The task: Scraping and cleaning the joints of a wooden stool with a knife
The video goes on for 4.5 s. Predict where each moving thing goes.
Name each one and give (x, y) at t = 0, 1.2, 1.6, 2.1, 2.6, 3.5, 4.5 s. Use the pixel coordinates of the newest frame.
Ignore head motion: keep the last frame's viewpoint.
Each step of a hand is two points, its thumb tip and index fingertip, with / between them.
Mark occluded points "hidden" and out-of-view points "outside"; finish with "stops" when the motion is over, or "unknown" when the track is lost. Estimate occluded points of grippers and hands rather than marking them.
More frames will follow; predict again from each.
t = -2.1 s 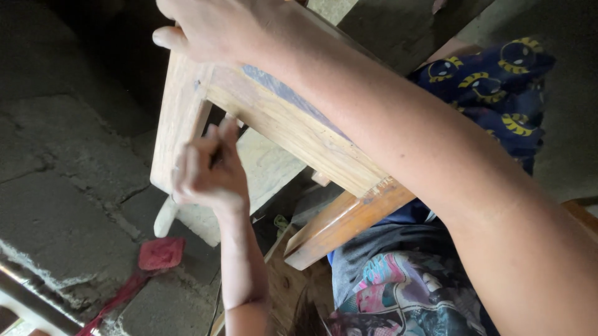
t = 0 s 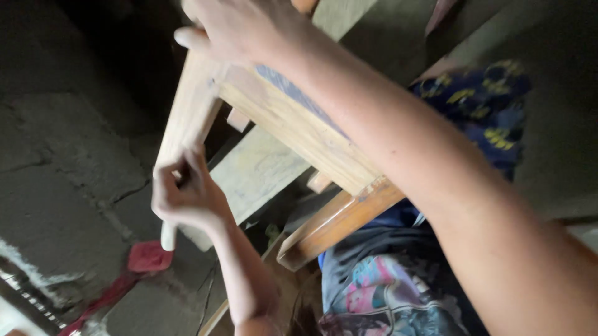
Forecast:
small wooden chair: hidden (320, 114) (364, 43) (368, 58) (363, 52) (363, 56) (368, 49)
knife with pale wooden handle: (176, 196) (251, 279) (241, 175) (249, 94) (292, 145) (224, 100) (241, 105)
left hand: (203, 136)/(199, 163) (293, 250)/(295, 245) (225, 161)/(254, 168) (255, 48)/(257, 46) (332, 92)/(325, 102) (252, 38)/(242, 64) (275, 43)/(267, 58)

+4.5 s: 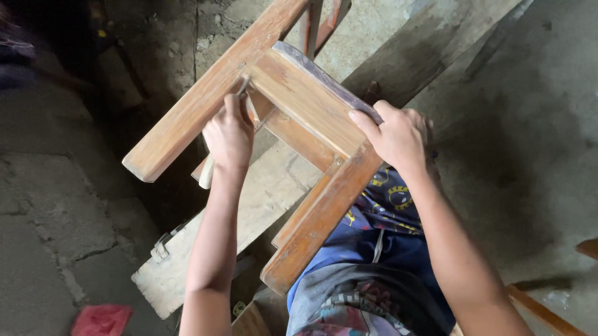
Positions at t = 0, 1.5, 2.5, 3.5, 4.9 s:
knife with pale wooden handle: (222, 138) (235, 154) (239, 119) (243, 105) (228, 127)
left hand: (248, 101)/(242, 110) (251, 107)/(246, 119) (246, 105)/(247, 114) (251, 85)/(251, 92) (245, 91)/(239, 110)

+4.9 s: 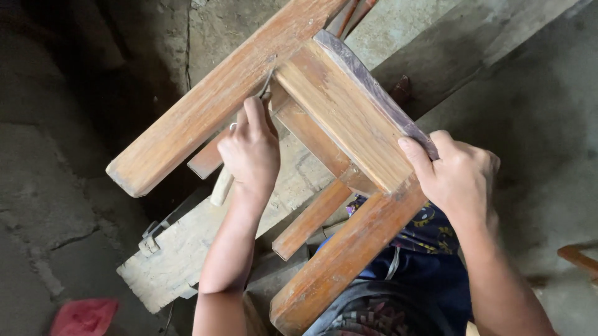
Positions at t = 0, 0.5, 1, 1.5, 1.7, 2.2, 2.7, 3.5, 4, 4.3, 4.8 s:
small wooden chair: (341, 119) (343, 120) (343, 116) (348, 109) (343, 113) (346, 111) (342, 115) (351, 108) (352, 119) (335, 125) (284, 175)
knife with pale wooden handle: (243, 140) (232, 146) (236, 141) (328, 183) (275, 139) (263, 130) (242, 130) (327, 191) (330, 189) (248, 208) outside
left hand: (268, 96)/(258, 119) (268, 95)/(258, 112) (266, 94)/(258, 109) (357, 184)/(348, 181) (286, 122)/(296, 125) (277, 117)/(282, 123) (275, 81)/(260, 104) (364, 192)/(354, 190) (355, 188)/(348, 184) (275, 201)/(272, 205) outside/(172, 328)
right hand: (404, 141)/(435, 158) (404, 142)/(433, 157) (400, 141)/(435, 156) (410, 132)/(441, 150) (411, 133)/(440, 150) (409, 132)/(440, 149) (405, 136)/(438, 155) (403, 136)/(437, 146) (410, 141)/(445, 155) (391, 157)/(419, 159) (342, 207)/(360, 183)

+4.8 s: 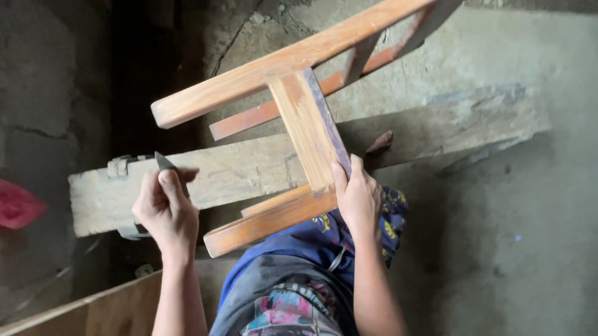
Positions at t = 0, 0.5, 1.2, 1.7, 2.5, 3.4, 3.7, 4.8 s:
small wooden chair: (304, 129) (288, 125) (284, 124) (290, 134) (286, 124) (284, 124) (287, 126) (289, 124)
knife with pale wooden handle: (170, 182) (292, 184) (329, 149) (334, 65) (311, 46) (318, 59) (317, 63) (308, 43)
left hand: (162, 167)/(192, 173) (274, 148)/(291, 156) (305, 145)/(314, 142) (312, 193)/(301, 162) (267, 104)/(256, 77) (246, 95)/(218, 65) (244, 97)/(221, 67) (250, 96)/(222, 66)
right hand: (335, 165)/(351, 159) (336, 172)/(340, 157) (319, 174)/(332, 179) (332, 59)/(329, 69) (287, 58)/(307, 43) (304, 65)/(280, 76) (296, 66)/(281, 79) (276, 62)/(284, 63)

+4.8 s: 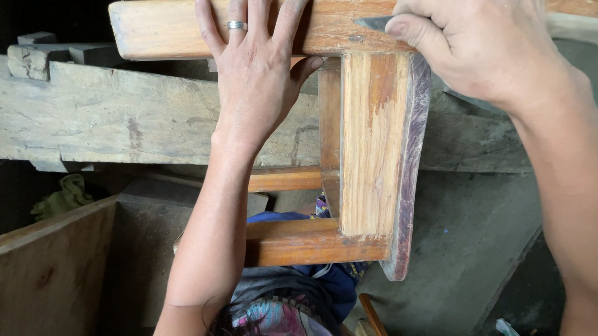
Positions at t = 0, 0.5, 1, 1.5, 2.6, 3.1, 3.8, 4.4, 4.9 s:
knife with pale wooden handle: (477, 24) (448, 37) (451, 39) (445, 29) (445, 48) (436, 44) (430, 51) hidden hidden
right hand: (396, 24)/(403, 29) (370, 36)/(392, 40) (358, 48)/(398, 59) (361, 33)/(398, 45) (355, 46)/(398, 55) (354, 39)/(392, 52) (350, 43)/(389, 51) unknown

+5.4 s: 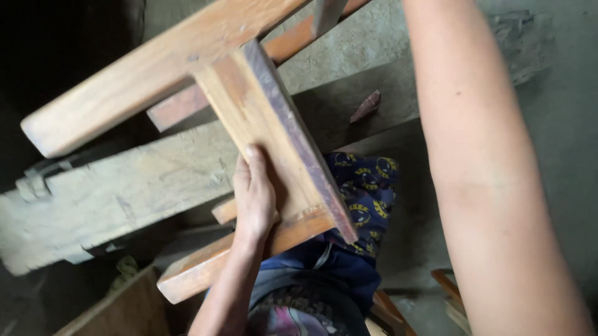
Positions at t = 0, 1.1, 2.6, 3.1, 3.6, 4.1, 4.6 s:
small wooden chair: (262, 131) (314, 171) (318, 173) (324, 173) (321, 178) stops
knife with pale wooden handle: hidden (539, 154) (449, 121) (444, 82) (448, 95) (455, 98) (456, 107)
left hand: (245, 144)/(262, 139) (299, 191)/(262, 212) (307, 196)/(278, 196) (305, 194)/(281, 192) (306, 195)/(280, 199) stops
right hand: outside/(384, 17) (538, 96)/(523, 108) (374, 110)/(369, 118) (351, 111)/(367, 114) (355, 123)/(370, 126) (357, 116)/(376, 123) (357, 127)/(376, 131)

